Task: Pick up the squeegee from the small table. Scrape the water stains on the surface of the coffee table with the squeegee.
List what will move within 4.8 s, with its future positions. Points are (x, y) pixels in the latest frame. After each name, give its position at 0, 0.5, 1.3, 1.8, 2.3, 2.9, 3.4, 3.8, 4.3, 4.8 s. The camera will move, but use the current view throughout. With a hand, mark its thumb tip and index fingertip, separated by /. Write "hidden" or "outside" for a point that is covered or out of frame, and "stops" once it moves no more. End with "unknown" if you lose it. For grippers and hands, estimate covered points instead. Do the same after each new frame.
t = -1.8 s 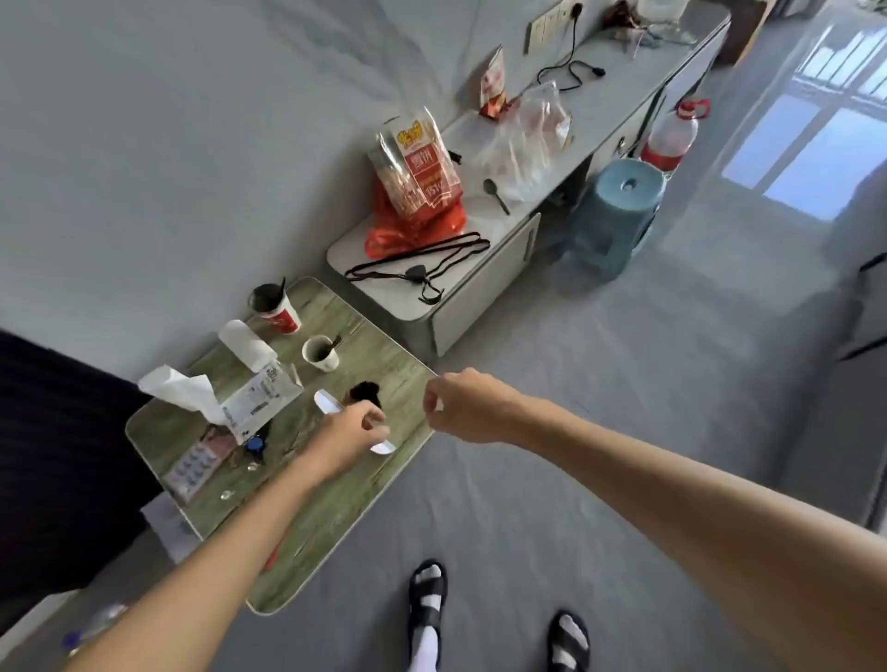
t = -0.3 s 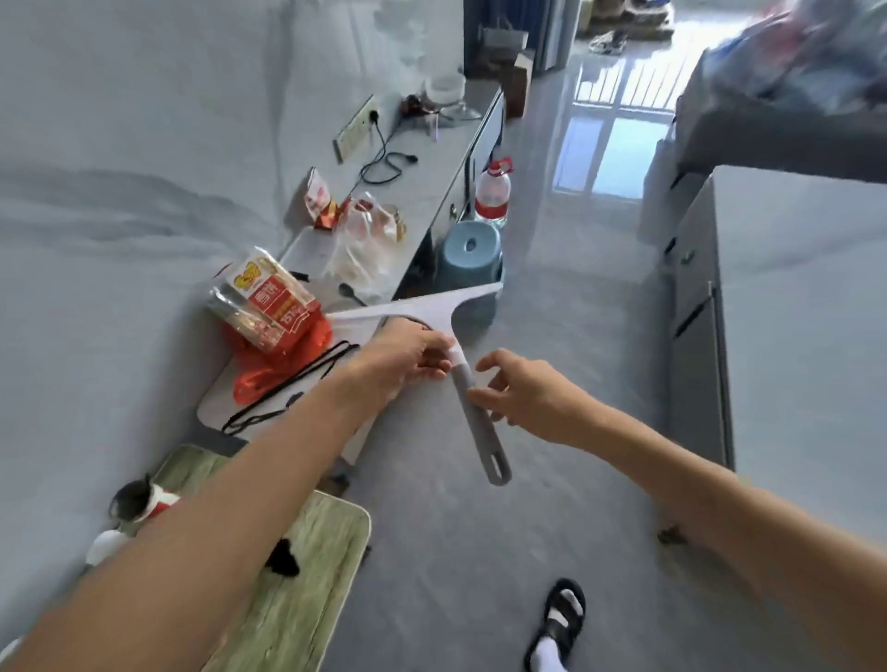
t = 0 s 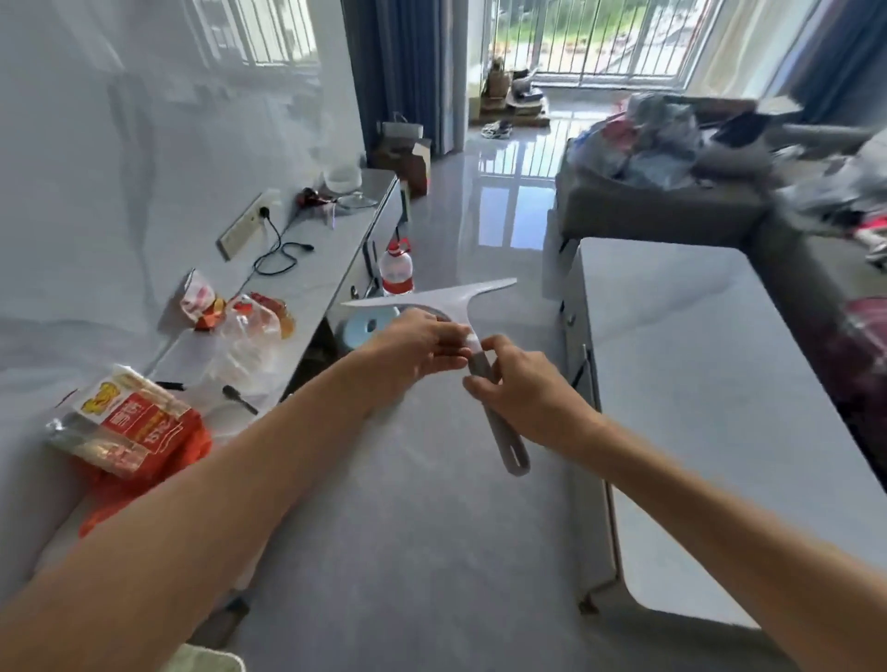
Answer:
white squeegee with gray handle: (471, 339) (620, 248) (716, 185) (708, 213) (741, 242) (721, 253) (731, 242) (719, 262) (730, 267) (739, 246)
left hand: (466, 331)/(467, 337) (565, 227)/(559, 235) (659, 159)/(657, 166) (663, 196)/(659, 198) (659, 249)/(659, 250) (660, 250)/(660, 253) (658, 251)/(659, 255) (658, 250)/(659, 255) (657, 253)/(657, 256) (648, 242)/(649, 242)
right hand: (468, 376)/(474, 357) (627, 248)/(631, 260) (715, 191)/(714, 191) (707, 218)/(704, 213) (741, 242)/(740, 244) (722, 255)/(722, 254) (729, 246)/(729, 248) (721, 265)/(724, 263) (720, 271)/(733, 272) (735, 246)/(741, 251)

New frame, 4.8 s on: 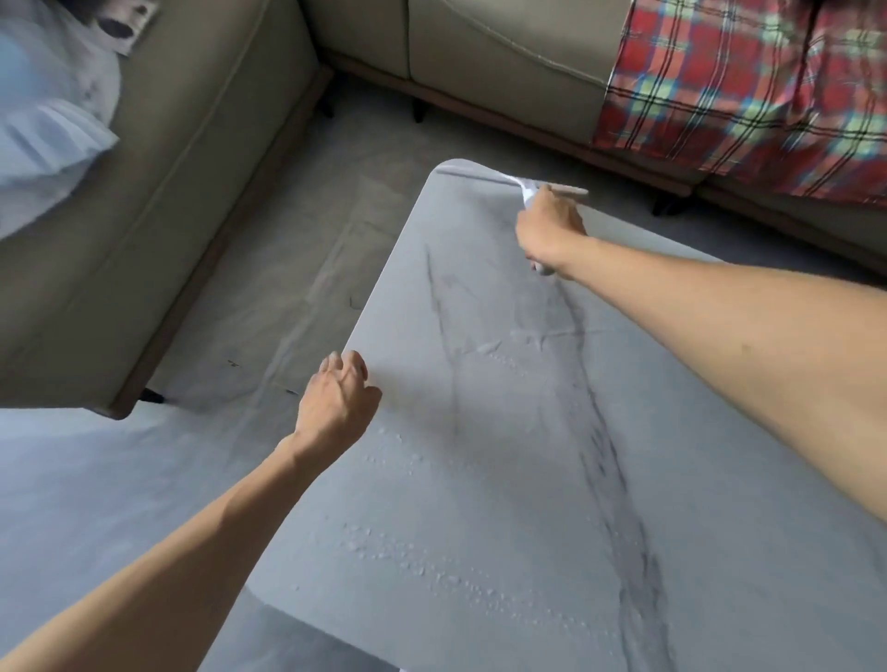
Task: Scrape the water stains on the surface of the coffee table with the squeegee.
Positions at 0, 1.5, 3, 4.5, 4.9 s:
white squeegee with gray handle: (531, 195) (457, 449) (538, 549) (500, 656) (288, 626)
left hand: (362, 391)/(356, 379) (262, 502)/(268, 474) (346, 605)/(339, 591) (324, 639)/(314, 641) (208, 616)/(236, 653)
right hand: (537, 213)/(535, 196) (484, 481)/(454, 430) (587, 565)/(552, 525) (520, 650)/(494, 627) (332, 612)/(310, 606)

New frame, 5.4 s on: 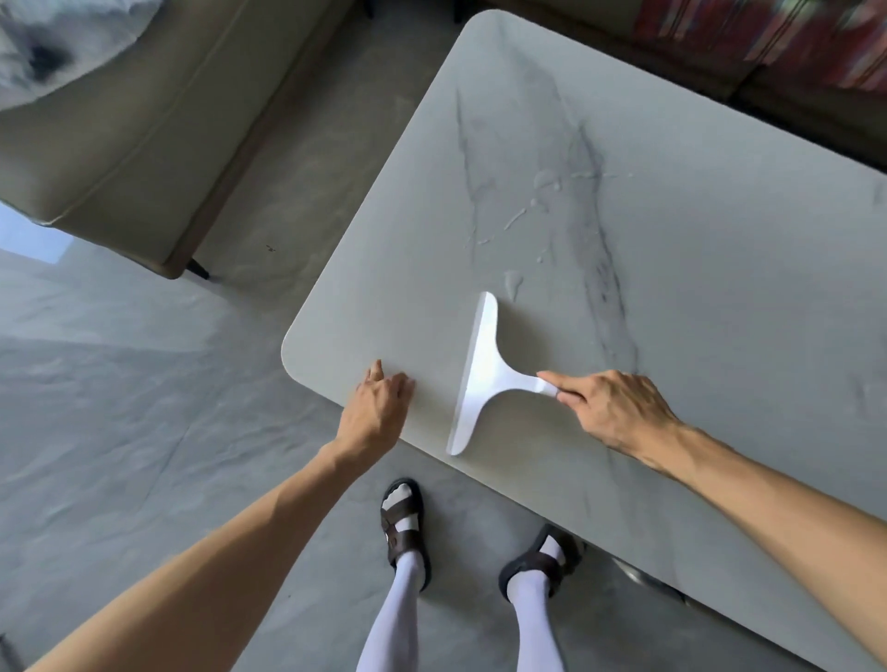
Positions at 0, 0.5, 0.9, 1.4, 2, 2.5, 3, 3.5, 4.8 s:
white squeegee with gray handle: (525, 382) (555, 430) (582, 441) (599, 446) (685, 393) (424, 423) (643, 368) (484, 314) (591, 1)
left hand: (405, 382)/(405, 394) (421, 390)/(422, 382) (461, 390)/(444, 424) (467, 382)/(453, 421) (471, 388)/(468, 392) (360, 366)/(357, 349) (423, 322)/(420, 310) (420, 303)/(407, 284) (495, 223)/(492, 214)
right hand: (560, 390)/(535, 368) (591, 441)/(581, 431) (613, 441)/(591, 424) (624, 442)/(598, 426) (712, 390)/(694, 384) (453, 416)/(420, 409) (661, 359)/(633, 350) (505, 305)/(508, 308) (601, 20)/(589, 23)

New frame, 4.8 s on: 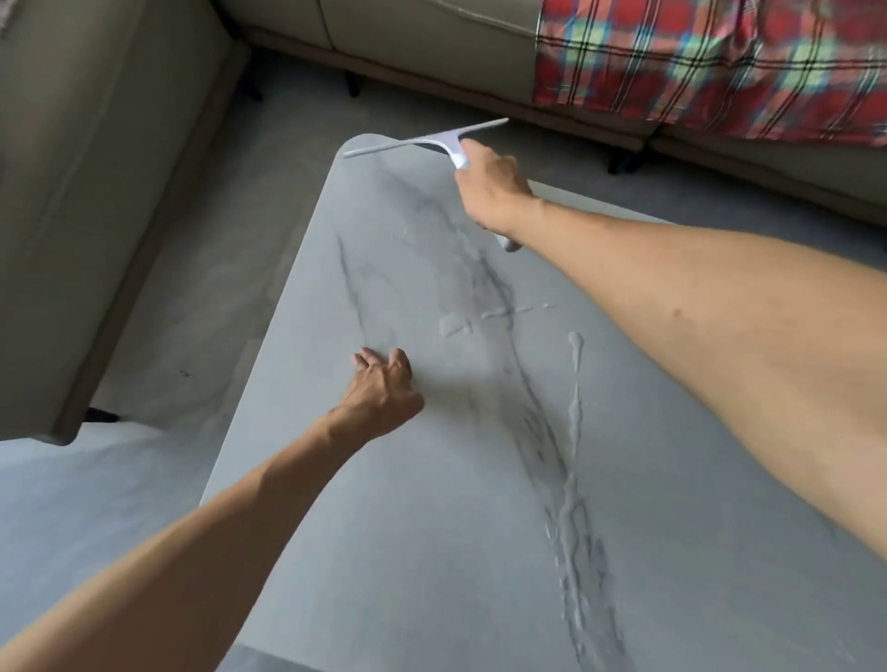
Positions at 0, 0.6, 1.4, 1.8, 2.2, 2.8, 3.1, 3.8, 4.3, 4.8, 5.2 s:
white squeegee with gray handle: (459, 155) (589, 300) (439, 260) (606, 369) (721, 275) (763, 409) (815, 283) (816, 290) (749, 421) (701, 281) (683, 474)
left hand: (401, 401)/(398, 380) (409, 406)/(404, 384) (367, 429)/(369, 403) (401, 434)/(400, 406) (516, 448)/(511, 415) (529, 446)/(516, 414) (528, 444)/(517, 411) (544, 450)/(520, 412) (535, 448)/(516, 404) (518, 453)/(508, 428) (513, 578)/(501, 540)
right hand: (475, 173)/(462, 179) (624, 332)/(596, 294) (467, 282)/(447, 251) (650, 392)/(620, 352) (744, 301)/(725, 269) (783, 440)/(765, 397) (824, 304)/(807, 297) (831, 309)/(815, 296) (781, 472)/(759, 417) (705, 312)/(698, 290) (719, 514)/(695, 468)

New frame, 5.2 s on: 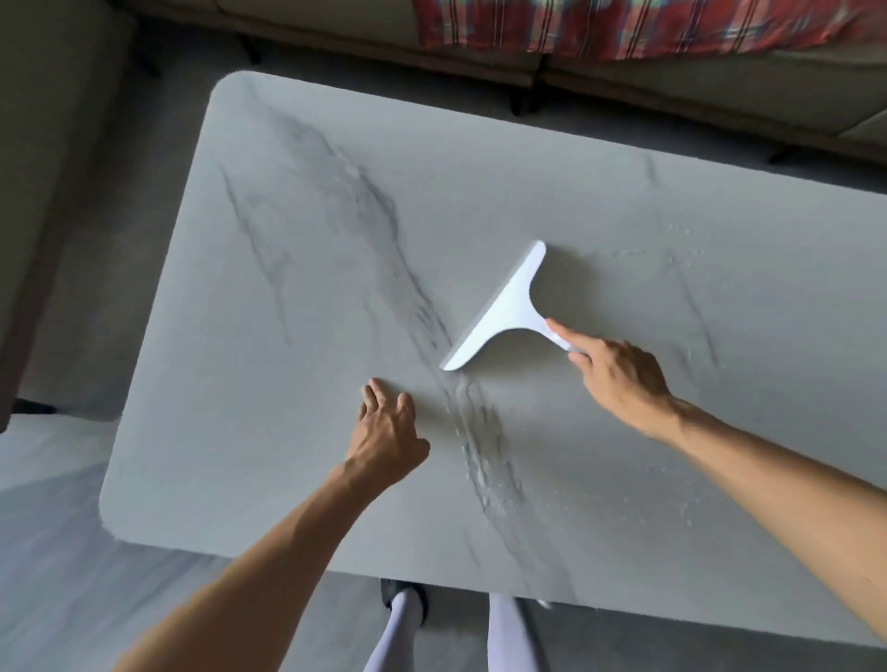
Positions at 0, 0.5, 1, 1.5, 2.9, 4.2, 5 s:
white squeegee with gray handle: (542, 327) (651, 381) (425, 517) (450, 446) (494, 564) (253, 545) (725, 535)
left hand: (411, 442)/(401, 416) (408, 438)/(398, 410) (336, 461)/(330, 495) (364, 499)/(356, 478) (409, 574)/(396, 547) (191, 607)/(181, 578) (543, 600)/(543, 566)
right hand: (574, 355)/(550, 319) (689, 411)/(662, 372) (453, 516)/(429, 493) (488, 442)/(466, 427) (531, 559)/(509, 540) (296, 525)/(250, 522) (769, 547)/(737, 522)

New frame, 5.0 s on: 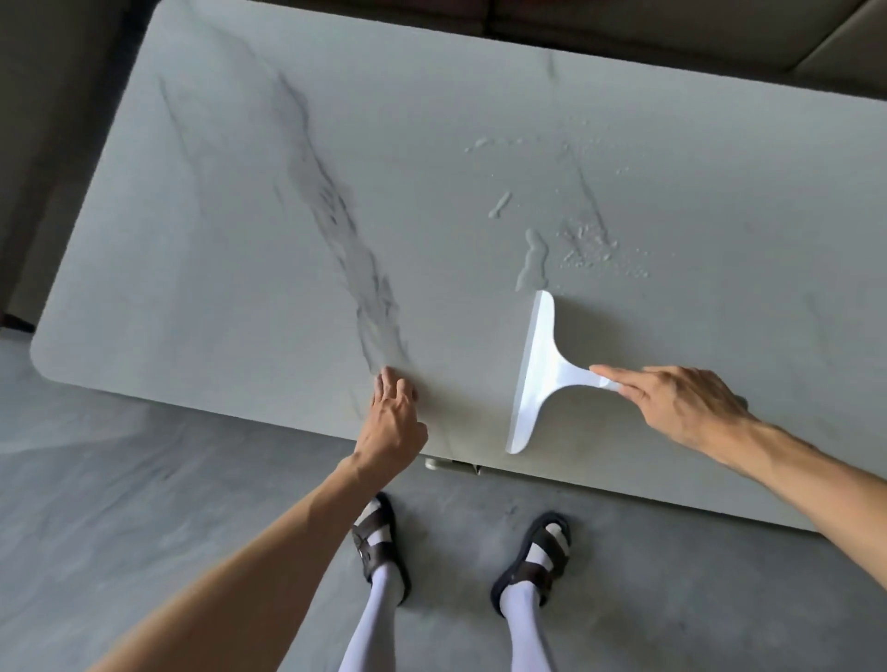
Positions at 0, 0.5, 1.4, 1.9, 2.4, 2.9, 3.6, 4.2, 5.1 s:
white squeegee with gray handle: (581, 376) (529, 411) (706, 397) (594, 438) (727, 392) (491, 448) (730, 309) (464, 353) (697, 111)
left hand: (402, 431)/(409, 406) (406, 420)/(411, 403) (472, 420)/(466, 401) (473, 424)/(474, 407) (471, 424)/(473, 405) (415, 395)/(408, 374) (508, 327)/(512, 362) (388, 322)/(378, 309) (494, 254)/(468, 245)
right hand: (620, 384)/(591, 361) (550, 417)/(534, 396) (740, 397)/(724, 391) (638, 432)/(624, 433) (774, 392)/(758, 395) (520, 428)/(515, 433) (771, 313)/(766, 321) (488, 334)/(479, 340) (714, 114)/(712, 124)

